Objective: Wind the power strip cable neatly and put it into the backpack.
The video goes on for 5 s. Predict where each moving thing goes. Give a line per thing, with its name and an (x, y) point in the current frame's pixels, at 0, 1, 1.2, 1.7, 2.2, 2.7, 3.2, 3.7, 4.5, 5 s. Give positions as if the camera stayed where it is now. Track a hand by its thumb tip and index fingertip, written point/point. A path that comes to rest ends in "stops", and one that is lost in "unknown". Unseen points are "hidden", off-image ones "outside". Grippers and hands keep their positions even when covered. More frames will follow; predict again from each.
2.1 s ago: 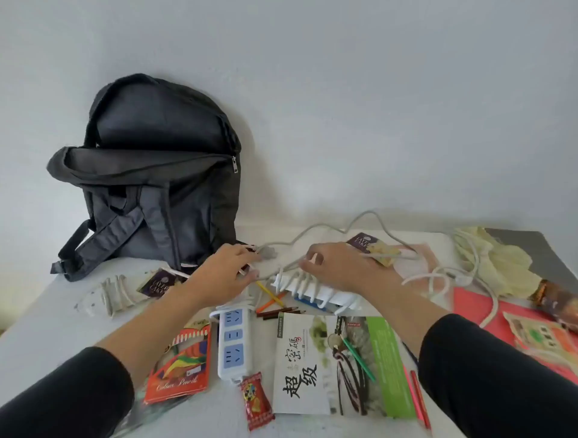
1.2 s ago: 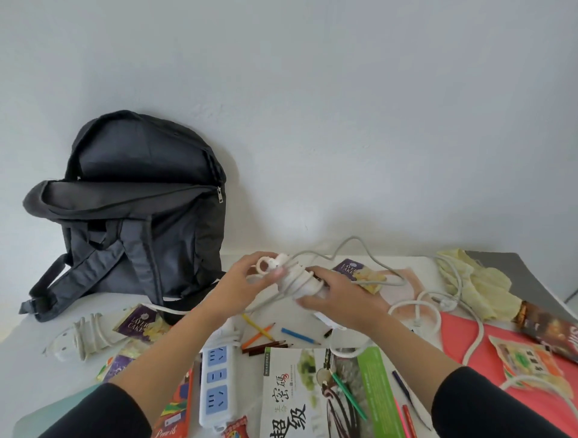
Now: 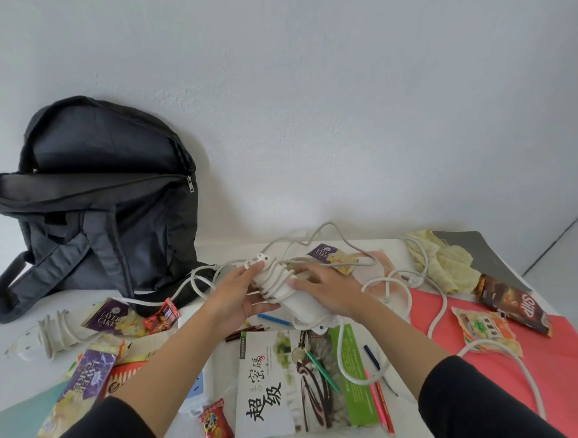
white power strip with cable: (291, 293) (271, 267) (279, 274) (298, 292) (304, 261) (302, 265) (280, 270) (301, 258) (280, 259) (283, 264)
left hand: (264, 264)/(272, 269) (242, 258)/(250, 260) (249, 263)/(261, 262) (282, 270)/(281, 270) (284, 261)/(289, 251) (296, 266)/(287, 251) (274, 278)/(263, 254) (289, 262)/(284, 246) (283, 264)/(261, 245) (287, 267)/(269, 247)
right hand: (288, 276)/(289, 270) (282, 272)/(282, 254) (277, 271)/(277, 253) (280, 271)/(286, 265) (320, 274)/(322, 266) (295, 283)/(294, 302) (300, 264)/(297, 256) (286, 252)/(284, 249) (284, 257)/(293, 251) (276, 247)/(307, 234)

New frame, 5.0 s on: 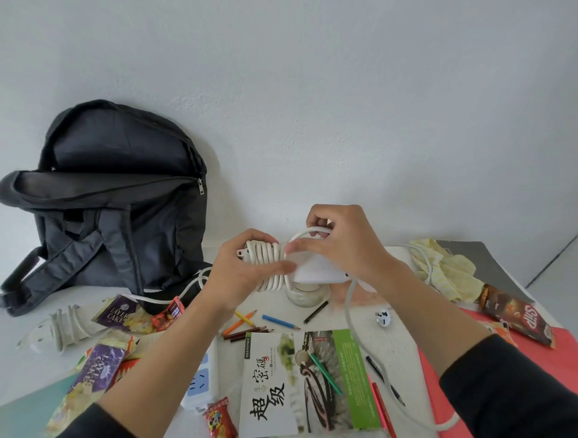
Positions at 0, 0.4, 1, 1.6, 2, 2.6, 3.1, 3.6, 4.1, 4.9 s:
white power strip with cable: (291, 266) (286, 227) (292, 262) (299, 265) (294, 268) (312, 276) (317, 279) (323, 288) (280, 215) (313, 269)
left hand: (295, 269)/(277, 249) (274, 229)/(271, 221) (294, 273)/(277, 248) (290, 268)/(284, 246) (287, 271)/(277, 251) (317, 280)/(296, 256) (307, 283)/(297, 260) (313, 281)/(306, 267) (263, 215)/(269, 214) (311, 278)/(286, 252)
right hand: (285, 249)/(315, 238) (301, 249)/(297, 263) (296, 257)/(304, 255) (310, 251)/(316, 249) (299, 260)/(314, 259) (300, 251)/(325, 253) (304, 252)/(325, 254) (305, 253)/(326, 262) (303, 273)/(317, 287) (301, 262)/(325, 242)

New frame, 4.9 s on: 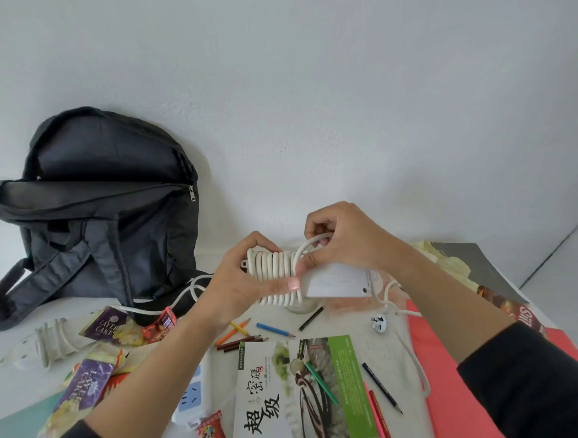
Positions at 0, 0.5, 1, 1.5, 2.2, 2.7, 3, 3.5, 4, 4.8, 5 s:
white power strip with cable: (305, 277) (308, 257) (292, 240) (268, 239) (278, 251) (261, 227) (269, 235) (279, 254) (282, 258) (303, 284) (311, 266)
left hand: (304, 287)/(278, 260) (292, 265)/(277, 243) (296, 241)/(265, 230) (277, 248)/(246, 233) (269, 261)/(253, 245) (259, 228)/(232, 224) (275, 242)/(242, 227) (285, 264)/(255, 242) (287, 267)/(258, 245) (286, 291)/(279, 259) (289, 263)/(287, 248)
right hand: (293, 270)/(318, 249) (316, 250)/(322, 256) (312, 276)/(323, 288) (303, 277)/(308, 287) (299, 259)/(296, 265) (290, 272)/(313, 283) (294, 267)/(307, 273) (293, 252)/(291, 218) (290, 257)/(282, 228) (318, 258)/(327, 254) (302, 275)/(329, 264)

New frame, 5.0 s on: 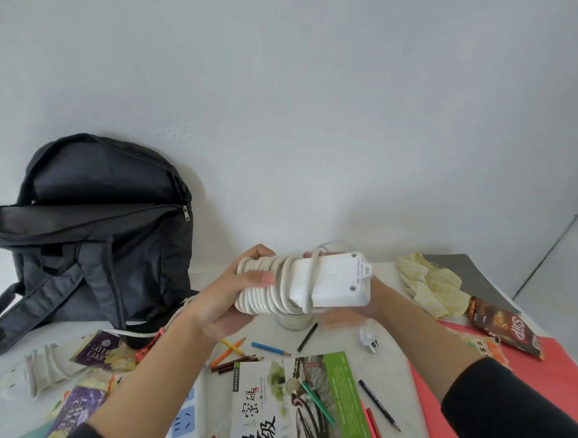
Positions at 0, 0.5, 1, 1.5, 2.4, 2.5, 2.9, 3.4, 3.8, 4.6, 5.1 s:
white power strip with cable: (303, 284) (263, 247) (268, 256) (281, 270) (274, 224) (263, 213) (259, 259) (282, 280) (256, 223) (275, 273) (270, 246)
left hand: (279, 283)/(278, 266) (254, 248)/(235, 250) (273, 266)/(243, 245) (270, 277)/(252, 255) (254, 222)/(265, 218) (241, 211)/(243, 209) (265, 264)/(236, 251) (268, 289)/(251, 263) (245, 223)/(222, 219) (264, 282)/(246, 256) (259, 253)/(239, 239)
right hand: (294, 293)/(320, 281) (296, 278)/(313, 287) (277, 270)/(290, 272) (278, 246)/(292, 242) (299, 228)/(301, 246) (297, 253)/(310, 274) (305, 250)/(329, 262) (301, 243)/(311, 244) (290, 243)/(307, 267) (292, 240)/(301, 244) (307, 242)/(294, 231)

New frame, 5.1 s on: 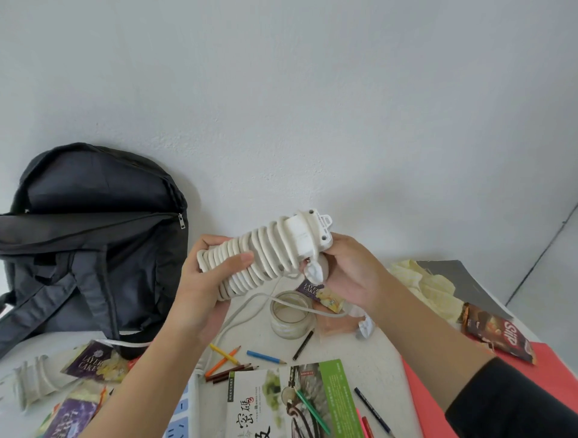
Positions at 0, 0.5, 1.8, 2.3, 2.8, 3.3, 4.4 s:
white power strip with cable: (265, 255) (255, 261) (275, 248) (278, 248) (279, 248) (276, 249) (97, 185)
left hand: (253, 262)/(235, 248) (252, 266)/(227, 255) (221, 215)/(232, 198) (238, 228)/(238, 203) (246, 241)/(238, 210) (240, 234)/(251, 220) outside/(48, 162)
right hand: (301, 251)/(289, 240) (299, 230)/(287, 235) (300, 250)/(286, 240) (299, 251)/(288, 240) (301, 248)/(288, 237) (299, 249)/(297, 249) (115, 192)/(140, 186)

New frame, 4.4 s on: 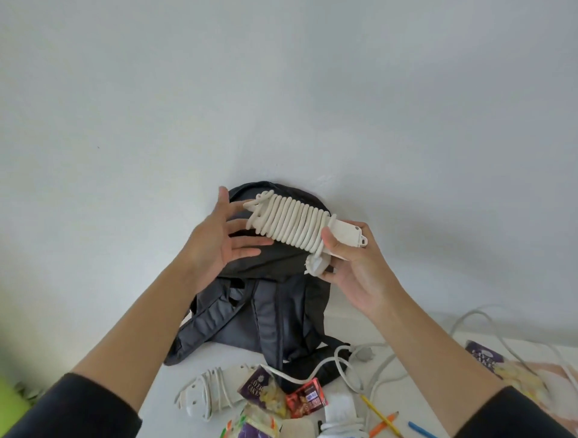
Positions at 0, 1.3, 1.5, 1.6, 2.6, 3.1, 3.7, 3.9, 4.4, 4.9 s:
white power strip with cable: (302, 226) (245, 220) (246, 222) (245, 223) (227, 243) (228, 244) (218, 248) (216, 247) hidden hidden
black backpack: (266, 284) (249, 269) (252, 271) (254, 271) (253, 269) (254, 269) (254, 270) (254, 269) (254, 269) (259, 269)
left hand: (228, 189)/(261, 203) (247, 282)/(246, 247) (249, 279)/(243, 260) (249, 287)/(240, 272) (240, 273)/(234, 249) (237, 272)/(228, 257) (234, 283)/(227, 255) (233, 285)/(229, 257) (232, 275)/(221, 250) (237, 257)/(231, 244)
right hand: (321, 235)/(334, 228) (254, 203)/(277, 209) (255, 206)/(275, 216) (256, 207)/(274, 220) (237, 243)/(235, 241) (238, 242)/(246, 247) (231, 251)/(223, 252) (222, 247)/(223, 250) (221, 249)/(222, 258) (260, 267)/(269, 246)

